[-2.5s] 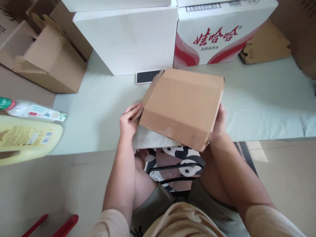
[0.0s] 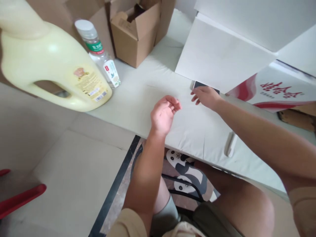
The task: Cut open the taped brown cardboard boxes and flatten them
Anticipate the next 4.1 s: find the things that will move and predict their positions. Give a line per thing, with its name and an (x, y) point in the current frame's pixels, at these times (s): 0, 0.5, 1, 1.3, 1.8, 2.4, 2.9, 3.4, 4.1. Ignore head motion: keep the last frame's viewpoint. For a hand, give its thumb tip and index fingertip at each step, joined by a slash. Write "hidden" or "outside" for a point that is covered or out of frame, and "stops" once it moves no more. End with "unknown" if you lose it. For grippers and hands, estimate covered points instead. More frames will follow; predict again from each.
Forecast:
taped brown cardboard box: (134, 34) (138, 38) (192, 91) (226, 125) (214, 125) (201, 120) (209, 103) (222, 119) (203, 130)
left hand: (168, 99)/(173, 103) (157, 96)/(165, 100) (159, 96)/(159, 94) (218, 109)/(212, 110) (218, 100)/(212, 96) (196, 100)/(205, 98) (198, 102)/(198, 108) unknown
right hand: (193, 91)/(191, 97) (133, 42)/(144, 30) (215, 100)/(217, 84) (246, 135)/(255, 130) (260, 143)/(247, 135) (253, 140)/(247, 128) (258, 148)/(265, 124) (259, 139)/(253, 120) (244, 144)/(235, 129)

